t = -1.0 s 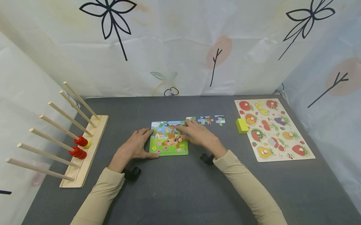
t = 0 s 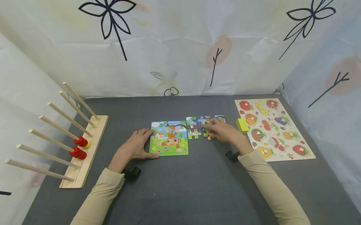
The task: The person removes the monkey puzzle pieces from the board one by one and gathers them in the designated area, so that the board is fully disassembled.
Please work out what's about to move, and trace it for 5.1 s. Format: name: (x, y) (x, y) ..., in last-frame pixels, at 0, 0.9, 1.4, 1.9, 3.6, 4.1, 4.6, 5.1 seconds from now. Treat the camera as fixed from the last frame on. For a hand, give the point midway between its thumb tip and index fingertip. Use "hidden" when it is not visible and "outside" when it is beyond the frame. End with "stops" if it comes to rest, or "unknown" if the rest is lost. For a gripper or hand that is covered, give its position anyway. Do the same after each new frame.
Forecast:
jigsaw edge piece with sky and bush: (182, 136) (182, 136) (180, 135) (180, 135) (189, 134) (214, 133) (221, 133) (220, 132)
right hand: (206, 132) (189, 132) (173, 140) (174, 141) (188, 135) (210, 134) (221, 133) (217, 132)

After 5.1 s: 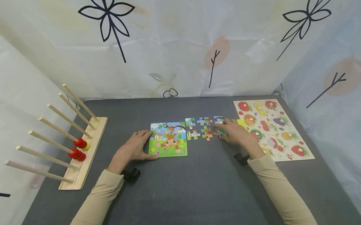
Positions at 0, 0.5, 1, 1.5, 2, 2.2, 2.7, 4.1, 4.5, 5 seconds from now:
right hand: (216, 133) (191, 135) (162, 143) (152, 152) (153, 154) (153, 154) (152, 154) (152, 153) (152, 151) (158, 151)

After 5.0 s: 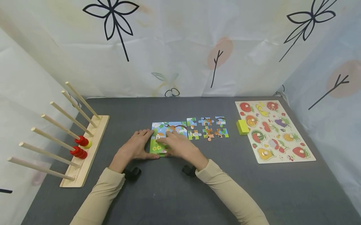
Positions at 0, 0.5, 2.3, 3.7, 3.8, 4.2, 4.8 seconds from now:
green jigsaw corner piece with flowers: (160, 148) (182, 147) (194, 148) (197, 145) stops
right hand: (159, 150) (179, 147) (188, 150) (163, 153) stops

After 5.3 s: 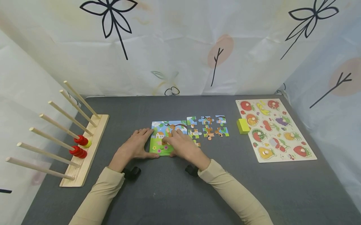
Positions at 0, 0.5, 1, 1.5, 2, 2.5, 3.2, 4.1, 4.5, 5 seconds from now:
green jigsaw edge piece with monkey chin: (168, 149) (168, 148) (182, 147) (203, 145) (210, 148) (211, 148) hidden (214, 147) stops
right hand: (165, 152) (165, 150) (179, 149) (201, 146) (208, 149) (207, 150) (190, 149) (174, 152) stops

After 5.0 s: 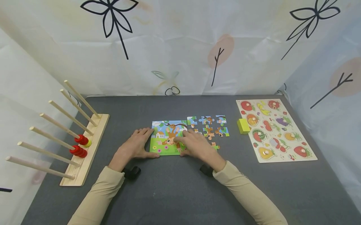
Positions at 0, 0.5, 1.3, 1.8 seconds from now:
green jigsaw corner piece with monkey hand: (182, 147) (182, 147) (212, 143) hidden
right hand: (176, 150) (178, 150) (207, 144) unknown

